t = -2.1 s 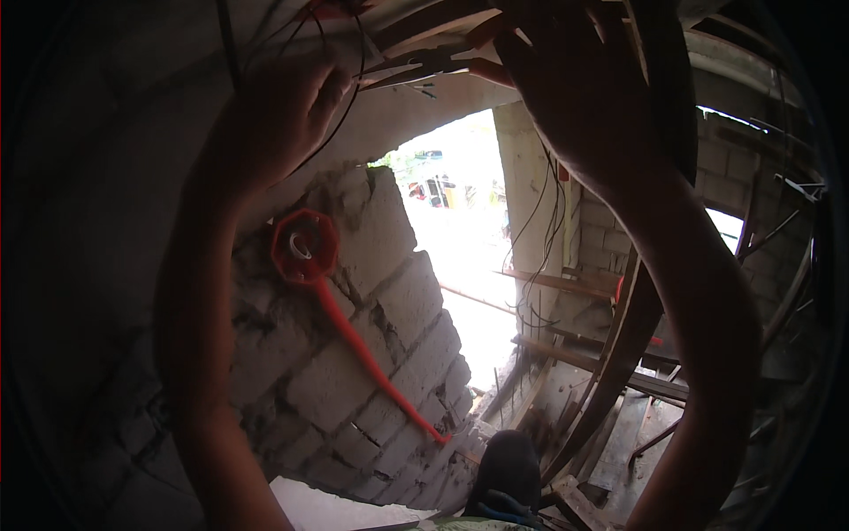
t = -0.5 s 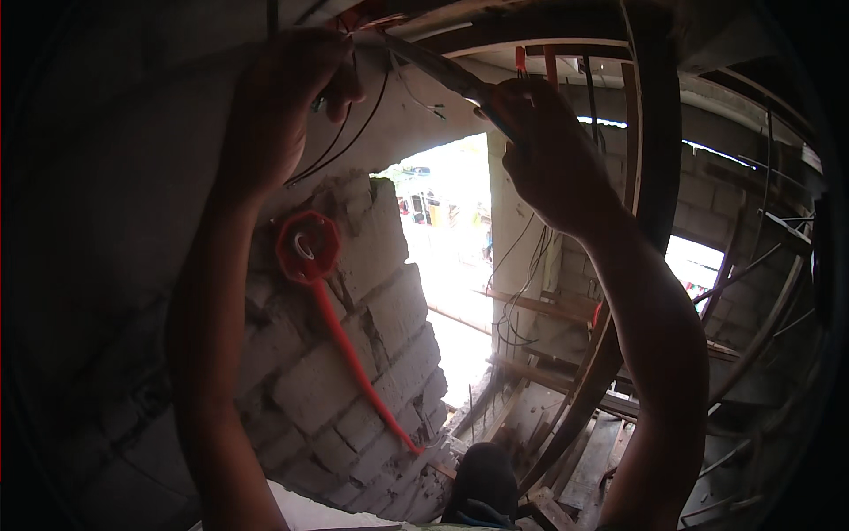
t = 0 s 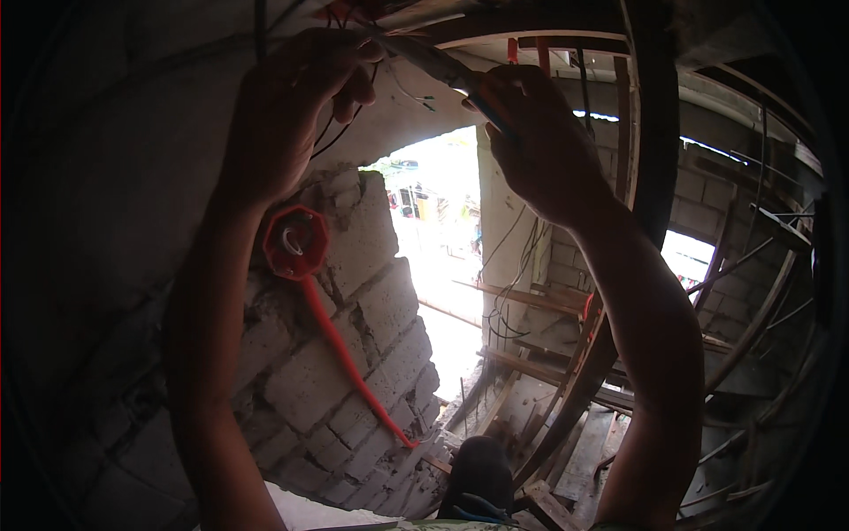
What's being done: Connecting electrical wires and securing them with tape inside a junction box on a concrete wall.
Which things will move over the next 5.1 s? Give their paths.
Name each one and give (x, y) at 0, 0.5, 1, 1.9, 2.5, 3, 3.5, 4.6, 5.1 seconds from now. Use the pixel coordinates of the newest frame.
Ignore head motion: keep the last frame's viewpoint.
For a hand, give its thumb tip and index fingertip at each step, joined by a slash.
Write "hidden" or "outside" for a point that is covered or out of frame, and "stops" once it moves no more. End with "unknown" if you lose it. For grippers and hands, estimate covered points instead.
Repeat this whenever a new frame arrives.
orange-handled long-nose pliers: (447, 70) (432, 97) (438, 84) (462, 67) (464, 74) (449, 91) (447, 96) (555, 117) (477, 111)
bunch of black electrical wires: (356, 50) (357, 56) (361, 53) (362, 53) (369, 65) (362, 68) (364, 69) hidden hidden
left hand: (347, 53)/(373, 59) (362, 69)/(365, 56) (339, 64)/(344, 68) (356, 62)/(373, 32) (384, 102)/(393, 113) (359, 72)/(364, 70) (362, 94)/(373, 90) (337, 88)/(317, 100) (362, 99)/(348, 108)
right hand: (502, 127)/(473, 88) (456, 150)/(471, 162) (463, 151)/(463, 112) (503, 129)/(495, 92) (515, 126)/(488, 90) (514, 135)/(476, 108) (502, 136)/(468, 109) (603, 172)/(566, 117) (567, 127)/(531, 90)

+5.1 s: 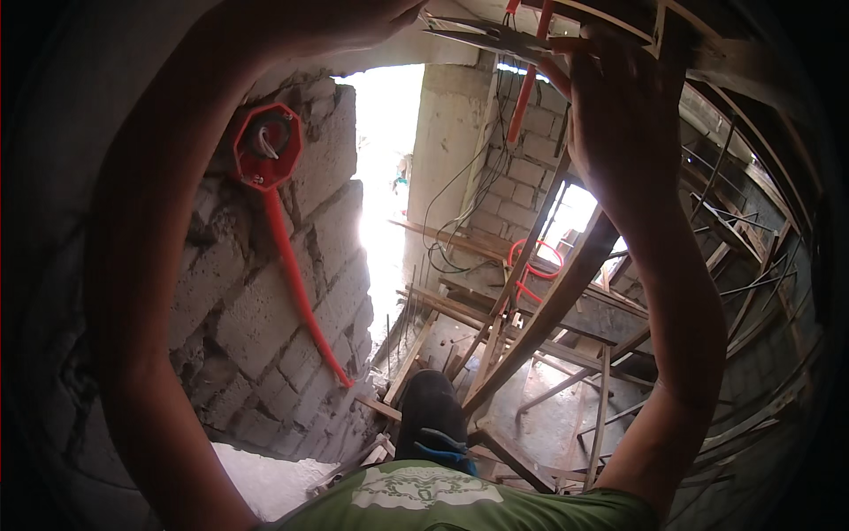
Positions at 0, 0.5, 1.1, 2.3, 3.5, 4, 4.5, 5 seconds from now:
orange-handled long-nose pliers: (511, 42) (502, 40) (461, 57) outside (537, 18) (514, 61) (510, 88) (529, 8)
left hand: outside/(382, 1) (403, 3)/(380, 7) outside outside outside outside outside outside
right hand: (588, 82)/(573, 43) (562, 72)/(565, 57) (493, 231)/(458, 219) (536, 65)/(536, 56) (582, 57)/(600, 48) (568, 129)/(538, 136) (488, 137)/(492, 118) (563, 77)/(571, 35)

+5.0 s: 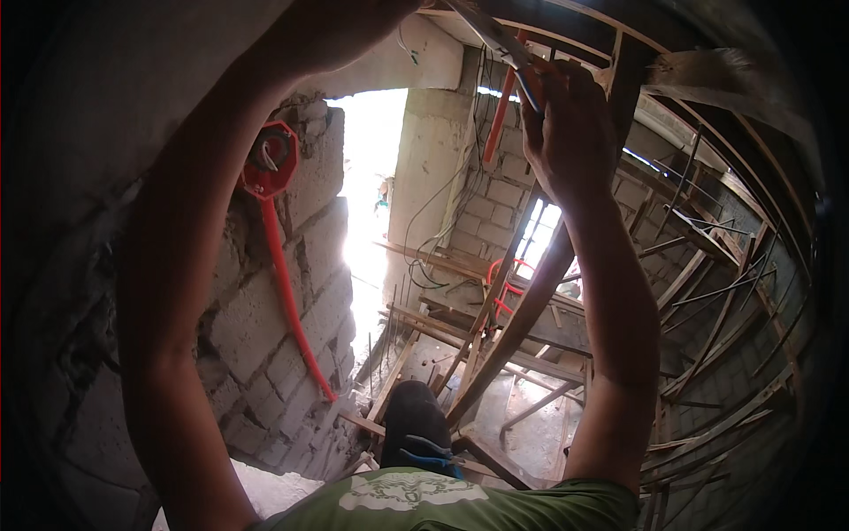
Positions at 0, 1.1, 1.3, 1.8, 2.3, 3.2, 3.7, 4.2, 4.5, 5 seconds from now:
orange-handled long-nose pliers: (501, 44) (510, 50) (514, 67) (479, 113) (506, 53) (489, 79) (482, 60) (503, 33) (513, 67) (479, 105)
bunch of black electrical wires: hidden hidden hidden hidden hidden (428, 14) (415, 11) (401, 8) (435, 20) (424, 21)
left hand: outside (420, 6)/(408, 5) (433, 20)/(420, 19) (430, 15)/(419, 13) outside/(412, 0) (427, 8)/(410, 11) outside outside (423, 24)/(435, 14) (413, 38)/(428, 24)
right hand: (529, 103)/(537, 66) (546, 89)/(549, 57) (542, 100)/(551, 79) (505, 158)/(478, 181) (523, 104)/(540, 69) (524, 129)/(526, 140) (495, 114)/(501, 86) (522, 81)/(528, 55) (543, 111)/(549, 89) (504, 162)/(491, 175)

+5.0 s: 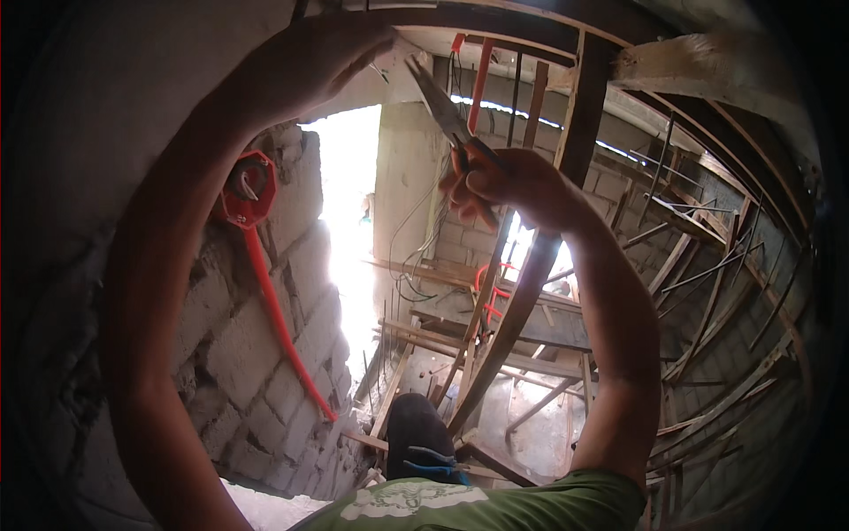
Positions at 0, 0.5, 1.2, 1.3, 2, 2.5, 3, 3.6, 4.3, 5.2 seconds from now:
orange-handled long-nose pliers: (450, 119) (468, 54) (457, 117) (468, 107) (460, 103) (433, 368) (403, 458) (428, 287) (411, 109) (418, 134)
bunch of black electrical wires: (390, 40) (368, 22) (376, 53) (383, 43) (371, 10) hidden hidden (397, 68) (361, 41) (378, 27)
left hand: (380, 58)/(394, 42) (386, 8)/outside (367, 65)/(379, 50) (368, 61)/(384, 46) (403, 42)/(401, 32) (391, 28)/(383, 18) (392, 37)/(380, 25) (394, 68)/(383, 65) (382, 54)/(371, 53) (383, 43)/(375, 34)
right hand: (478, 174)/(467, 187) (483, 103)/(494, 70) (493, 151)/(503, 163) (501, 144)/(499, 177) (458, 155)/(464, 165) (429, 394)/(438, 390) (415, 461)/(413, 471) (427, 343)/(422, 325) (410, 158)/(420, 174) (434, 182)/(443, 180)

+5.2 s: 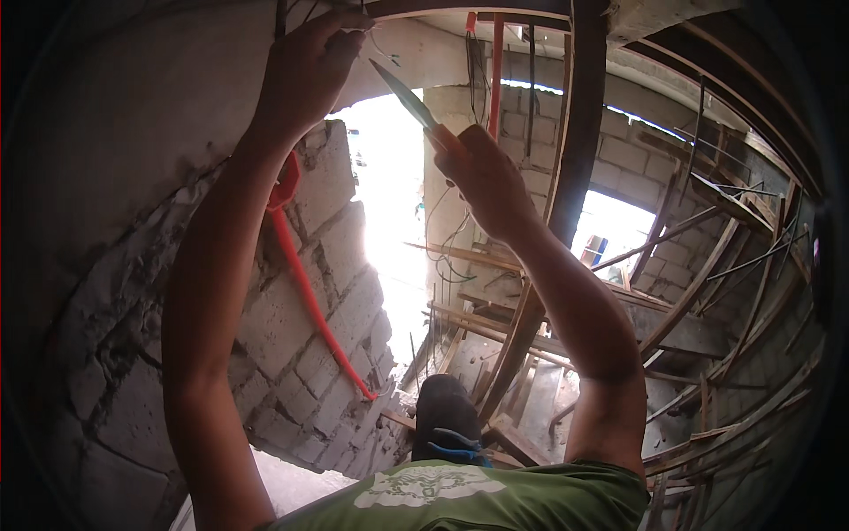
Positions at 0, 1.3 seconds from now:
orange-handled long-nose pliers: (421, 113) (438, 92)
left hand: (363, 33)/(359, 26) (392, 49)/(384, 49)
right hand: (438, 158)/(453, 156) (434, 146)/(431, 132)

